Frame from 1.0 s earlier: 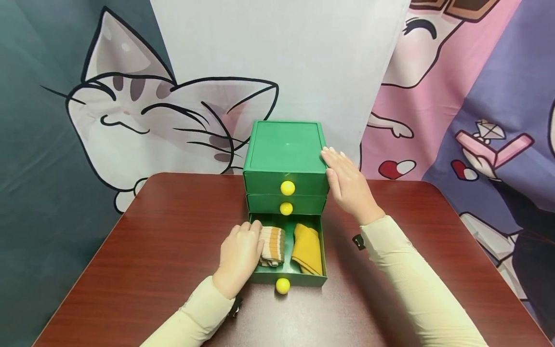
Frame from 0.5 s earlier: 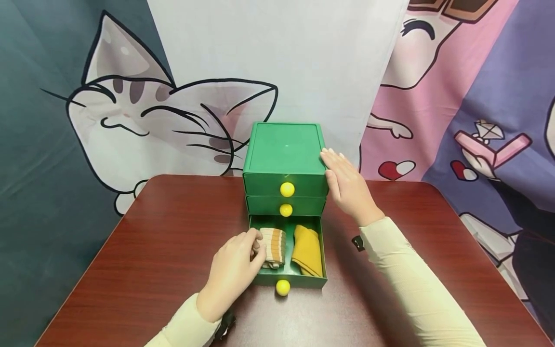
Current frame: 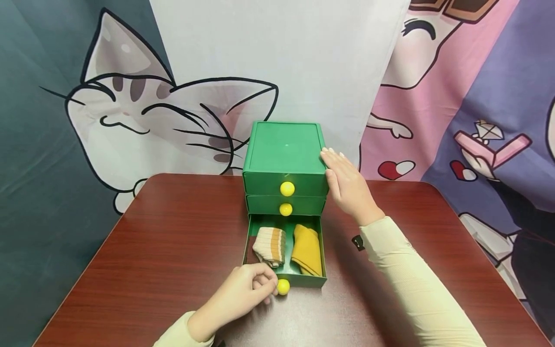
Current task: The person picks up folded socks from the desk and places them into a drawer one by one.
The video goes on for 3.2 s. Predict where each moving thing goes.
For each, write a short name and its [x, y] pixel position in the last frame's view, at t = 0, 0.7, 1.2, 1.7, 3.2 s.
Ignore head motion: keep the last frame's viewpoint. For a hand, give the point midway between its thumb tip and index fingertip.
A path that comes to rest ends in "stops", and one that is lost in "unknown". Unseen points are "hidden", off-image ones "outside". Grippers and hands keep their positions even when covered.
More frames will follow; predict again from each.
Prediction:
green drawer with yellow knob: [284, 257] [285, 257] [285, 255] [285, 244] hidden
left hand: [277, 286] [283, 300] [288, 289] [289, 271] unknown

